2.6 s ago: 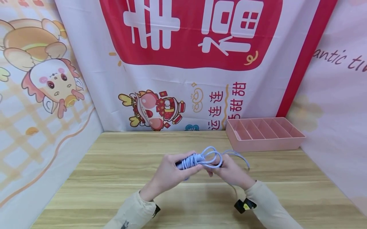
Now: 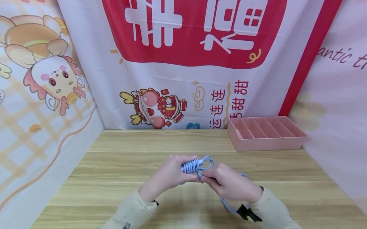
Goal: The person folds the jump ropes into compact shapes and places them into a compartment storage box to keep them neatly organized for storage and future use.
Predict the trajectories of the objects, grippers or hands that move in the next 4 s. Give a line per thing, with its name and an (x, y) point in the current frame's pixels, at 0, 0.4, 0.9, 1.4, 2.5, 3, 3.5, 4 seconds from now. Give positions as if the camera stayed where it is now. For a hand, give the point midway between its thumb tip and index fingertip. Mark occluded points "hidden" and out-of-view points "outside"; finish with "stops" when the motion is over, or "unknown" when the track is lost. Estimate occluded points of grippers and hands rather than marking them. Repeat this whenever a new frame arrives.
light blue jump rope: (193, 167) (195, 169) (197, 178) stops
left hand: (198, 170) (199, 171) (199, 179) (199, 179) (199, 179) (203, 179) stops
right hand: (199, 182) (199, 181) (202, 180) (207, 174) (203, 166) (206, 166) (206, 166) (208, 168)

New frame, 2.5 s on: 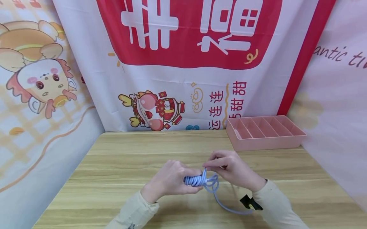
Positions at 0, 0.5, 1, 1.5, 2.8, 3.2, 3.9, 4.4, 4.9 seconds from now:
light blue jump rope: (198, 181) (199, 182) (199, 181) (199, 180) (195, 163) (189, 156) (187, 157) (189, 161) (190, 164)
left hand: (199, 182) (202, 182) (203, 182) (203, 182) (199, 162) (193, 155) (192, 154) (195, 161) (194, 162)
right hand: (203, 168) (205, 168) (205, 168) (207, 170) (205, 169) (201, 166) (199, 174) stops

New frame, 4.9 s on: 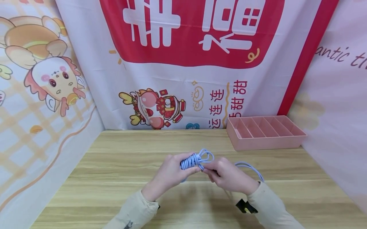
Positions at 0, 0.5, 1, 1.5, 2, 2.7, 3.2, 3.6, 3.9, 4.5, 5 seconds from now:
light blue jump rope: (192, 162) (193, 164) (194, 167) (195, 168) (195, 169) (196, 175) (195, 178) (196, 179) (195, 179) (198, 180) (201, 178)
left hand: (196, 160) (196, 163) (198, 168) (198, 170) (197, 171) (196, 175) (194, 180) (197, 180) (196, 181) (200, 183) (203, 180)
right hand: (202, 174) (201, 174) (197, 177) (195, 179) (195, 180) (196, 183) (201, 179) (203, 173) (201, 172) (204, 165) (208, 165)

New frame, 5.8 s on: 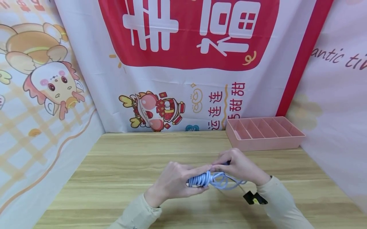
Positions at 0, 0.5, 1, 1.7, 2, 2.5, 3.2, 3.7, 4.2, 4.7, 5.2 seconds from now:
light blue jump rope: (202, 179) (198, 169) (188, 155) (193, 159) (195, 161) (187, 156) (186, 157) (191, 165) (195, 170) (195, 172) (198, 180)
left hand: (207, 178) (203, 170) (193, 154) (198, 159) (199, 159) (193, 156) (191, 156) (194, 166) (198, 174) (196, 176) (201, 182)
right hand: (207, 168) (209, 167) (197, 168) (201, 168) (199, 168) (196, 176) (202, 175) (202, 178) stops

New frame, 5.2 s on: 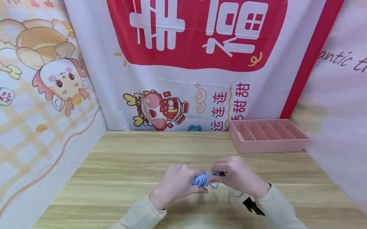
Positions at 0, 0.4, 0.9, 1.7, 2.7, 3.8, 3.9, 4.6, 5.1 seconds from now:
light blue jump rope: (201, 179) (203, 182) (205, 184) (209, 180) (199, 163) (197, 165) (199, 167) (201, 174) (201, 177)
left hand: (203, 182) (202, 185) (204, 186) (212, 181) (205, 162) (200, 165) (202, 168) (204, 177) (203, 180)
right hand: (206, 178) (208, 176) (211, 170) (216, 165) (208, 168) (207, 181) (207, 182) (207, 184) (205, 185)

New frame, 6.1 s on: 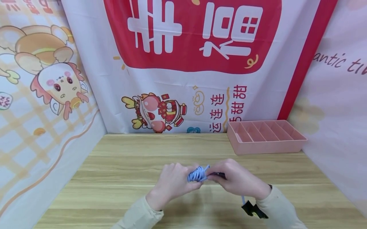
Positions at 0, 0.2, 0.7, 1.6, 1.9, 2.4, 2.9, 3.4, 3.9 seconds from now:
light blue jump rope: (197, 175) (200, 184) (201, 184) (201, 180) (202, 179) (203, 179) (205, 181) (204, 180) (199, 169)
left hand: (198, 176) (203, 183) (205, 183) (204, 181) (206, 179) (206, 178) (209, 177) (209, 179) (203, 170)
right hand: (203, 178) (202, 180) (204, 177) (206, 167) (208, 164) (209, 165) (209, 166) (207, 168) (209, 163)

